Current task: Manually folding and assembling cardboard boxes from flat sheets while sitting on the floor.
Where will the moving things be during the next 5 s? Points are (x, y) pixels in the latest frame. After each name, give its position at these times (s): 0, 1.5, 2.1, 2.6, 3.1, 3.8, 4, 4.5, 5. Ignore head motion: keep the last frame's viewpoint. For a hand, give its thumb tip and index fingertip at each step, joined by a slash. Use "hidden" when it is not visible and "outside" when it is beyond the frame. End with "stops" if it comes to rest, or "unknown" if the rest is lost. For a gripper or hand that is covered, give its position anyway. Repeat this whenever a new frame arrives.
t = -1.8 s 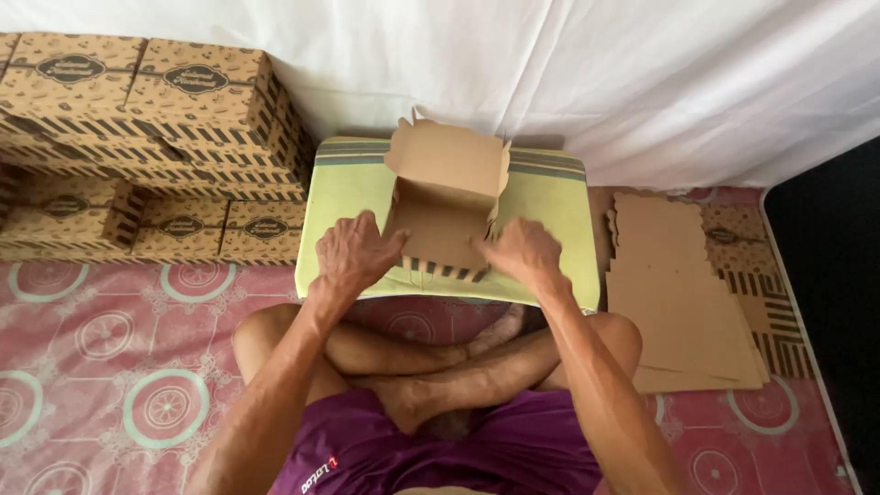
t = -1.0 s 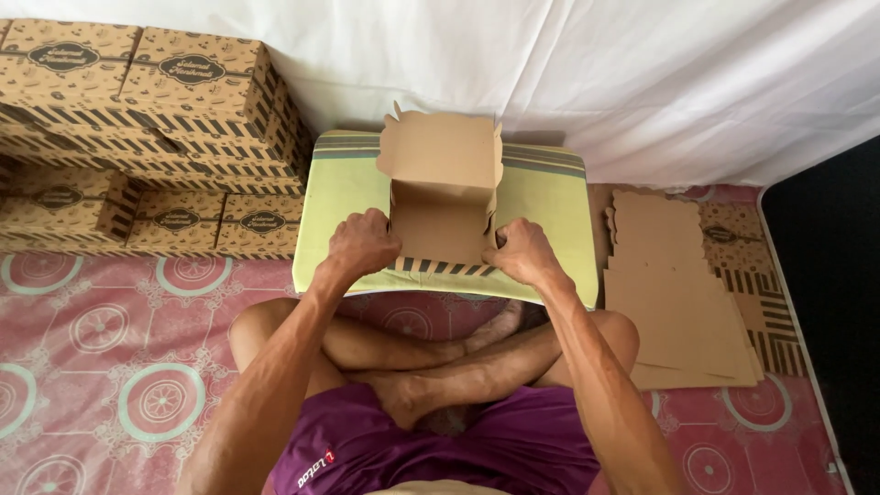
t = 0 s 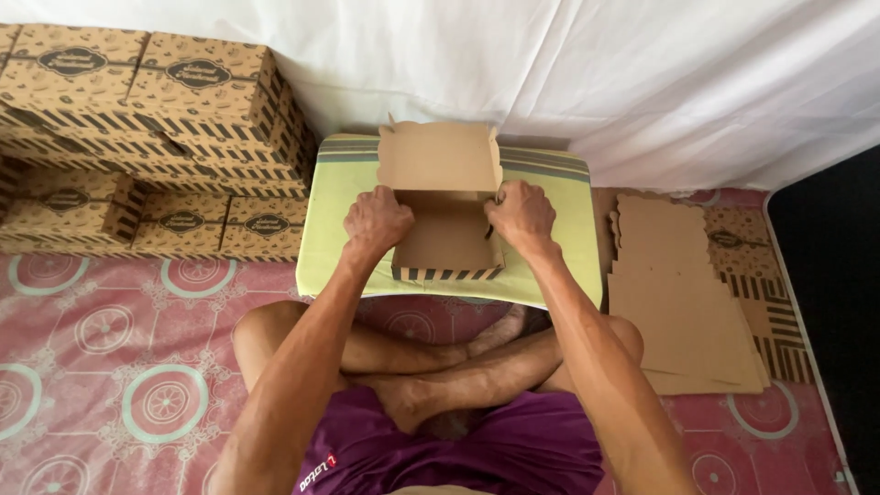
left hand: (403, 211)/(388, 211) (394, 256)/(386, 269) (418, 235)/(385, 250) (406, 228)/(391, 237) (348, 178)/(372, 210) (360, 170)/(367, 160) (371, 181)/(349, 137) (363, 190)/(369, 146) (358, 190)/(372, 145)
right hand: (492, 205)/(507, 216) (486, 262)/(515, 270) (478, 237)/(508, 251) (503, 233)/(515, 237) (501, 225)/(519, 232) (485, 204)/(499, 180) (485, 168)/(496, 135) (493, 137)/(487, 94) (504, 128)/(484, 111)

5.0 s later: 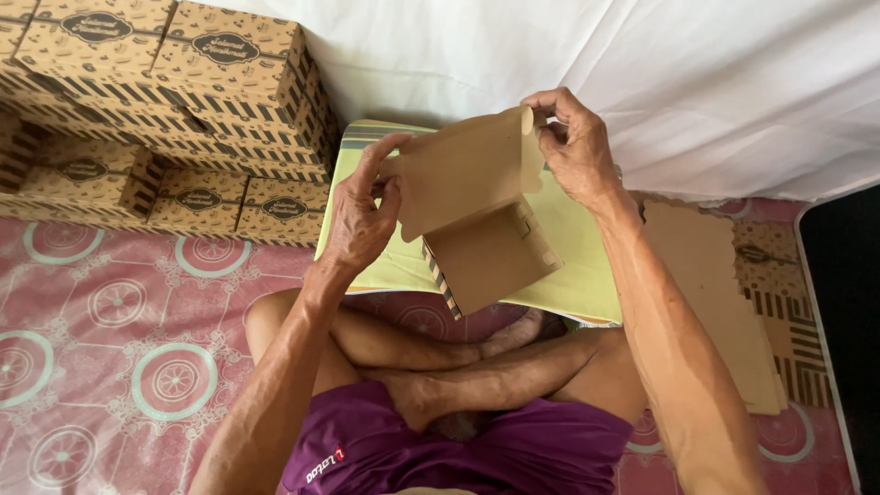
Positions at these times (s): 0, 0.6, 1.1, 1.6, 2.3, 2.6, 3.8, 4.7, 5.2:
printed brown cardboard box: (472, 212) (476, 217) (475, 219) (479, 224) (478, 217) (482, 209) (493, 214) (485, 217) (485, 217)
left hand: (388, 185)/(407, 139) (403, 165)/(413, 167) (448, 154)/(440, 161) (497, 134)/(456, 148) (416, 166)/(416, 181) (427, 189)/(411, 161) (415, 207)/(414, 198) (416, 198)/(421, 198) (413, 199)/(414, 199)
right hand: (543, 129)/(525, 109) (517, 131)/(518, 121) (504, 141)/(504, 124) (534, 133)/(511, 127) (530, 121)/(514, 114) (532, 118)/(517, 111) (431, 189)/(436, 195) stops

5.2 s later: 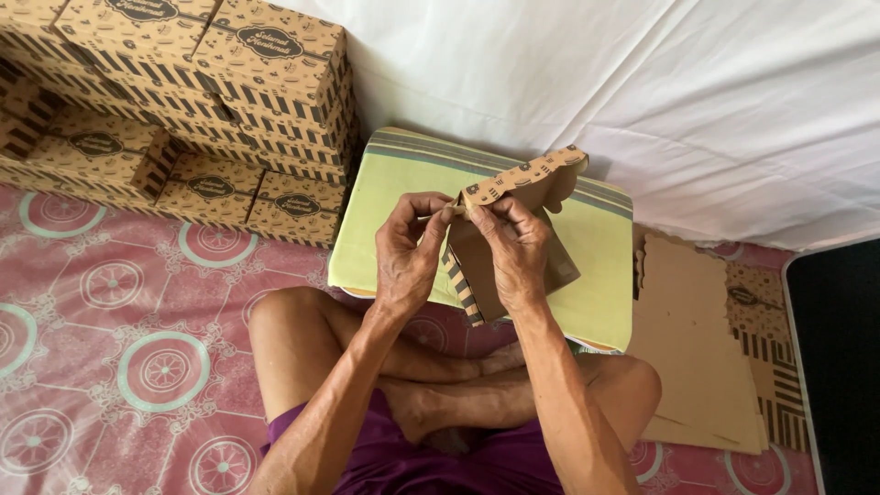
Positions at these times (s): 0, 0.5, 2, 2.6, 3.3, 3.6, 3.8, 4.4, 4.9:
left hand: (449, 208)/(449, 209) (451, 210)/(454, 212) (459, 215)/(454, 194) (467, 217)/(455, 197) (458, 221)/(455, 200) (451, 212)/(458, 197) stops

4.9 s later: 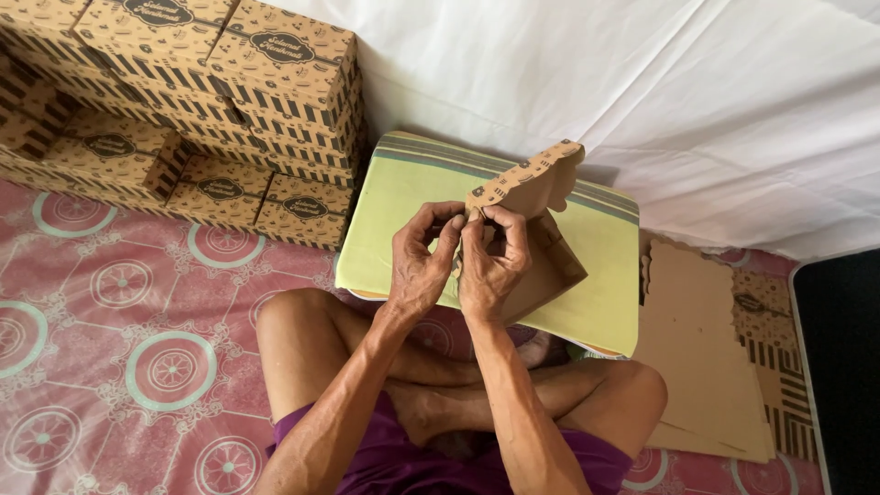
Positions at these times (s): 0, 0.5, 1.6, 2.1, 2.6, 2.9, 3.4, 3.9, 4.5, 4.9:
printed brown cardboard box: (525, 232) (527, 231) (528, 232) (529, 229) (520, 238) (524, 236) (486, 221) (485, 218) (490, 224) (492, 225)
left hand: (460, 217)/(466, 206) (460, 206)/(469, 194) (458, 208)/(471, 198) (466, 211)/(475, 195) (481, 219)/(465, 185) (481, 209)/(471, 181) (444, 151)/(448, 131) (437, 158)/(435, 121) (569, 202)/(565, 197) (554, 203)/(550, 205)
right hand: (472, 213)/(480, 213) (474, 209)/(480, 210) (471, 209)/(470, 219) (472, 208)/(472, 222) (519, 252)/(533, 237) (621, 255)/(620, 252) (551, 272)/(547, 273) (564, 198)/(582, 175) (564, 209)/(568, 203) (573, 208)/(574, 206)

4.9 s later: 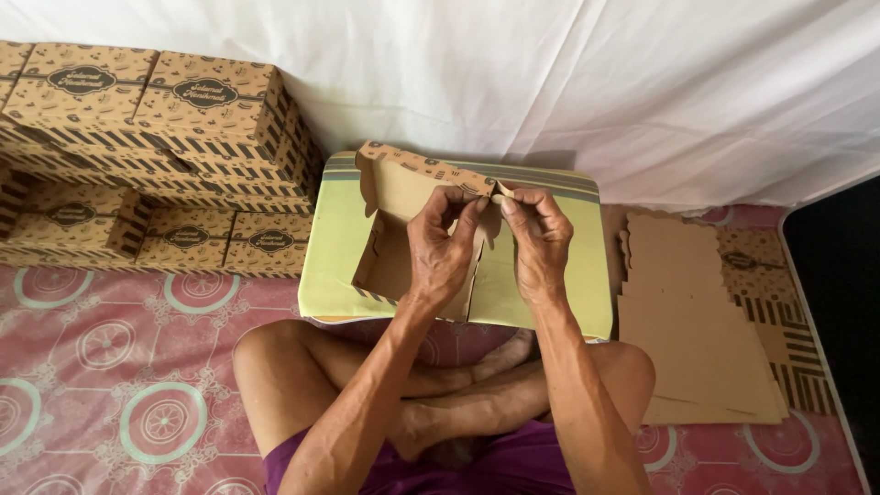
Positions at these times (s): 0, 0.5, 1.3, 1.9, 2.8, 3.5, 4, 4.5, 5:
printed brown cardboard box: (426, 232) (422, 233) (420, 236) (422, 235) (417, 233) (417, 231) (418, 231) (419, 232) (445, 224)
left hand: (480, 201)/(477, 203) (480, 205)/(476, 211) (476, 212)/(474, 215) (470, 209)/(474, 213) (473, 213)/(471, 219) (475, 204)/(474, 206) (481, 201)/(478, 205) (484, 208)/(480, 214) (395, 213)/(394, 215)
right hand: (507, 201)/(509, 199) (496, 203)/(500, 204) (497, 206)/(500, 206) (491, 210)/(496, 210) (493, 222)/(492, 209) (484, 234)/(486, 202) (489, 241)/(490, 204) (489, 213)/(505, 188) (515, 169)/(512, 169)

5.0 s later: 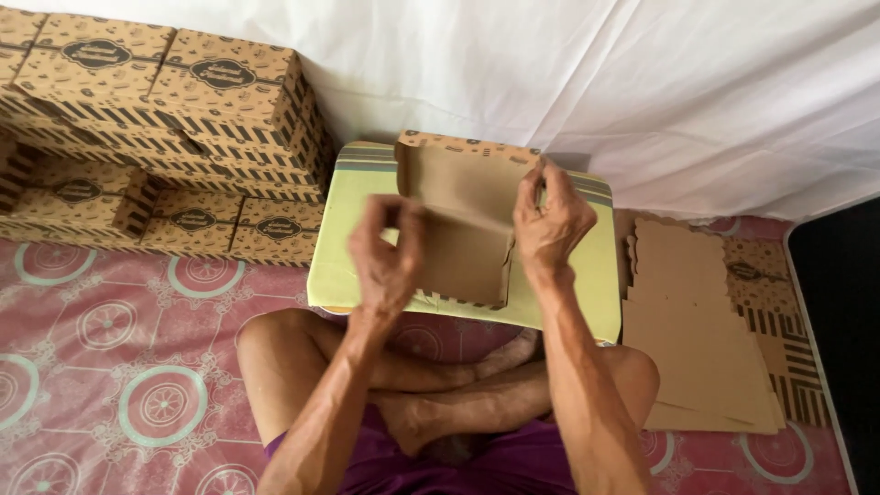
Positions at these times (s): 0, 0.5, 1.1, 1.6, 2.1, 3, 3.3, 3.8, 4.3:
printed brown cardboard box: (462, 220) (474, 213) (472, 221) (462, 223) (459, 227) (457, 235) (455, 254) stops
left hand: (414, 207)/(413, 208) (402, 169)/(399, 161) (412, 173)/(401, 194) (405, 176)/(396, 190) (397, 175)/(390, 196) (394, 192)/(395, 182) (398, 223)/(418, 181) (391, 270)/(415, 244) (394, 284)/(408, 252)
right hand: (537, 168)/(533, 168) (548, 164)/(540, 175) (549, 181)/(541, 184) (538, 190)/(534, 197) (536, 193)/(536, 208) (536, 213)/(541, 228) (527, 244)/(519, 224) (512, 290)/(500, 254) (502, 301)/(494, 268)

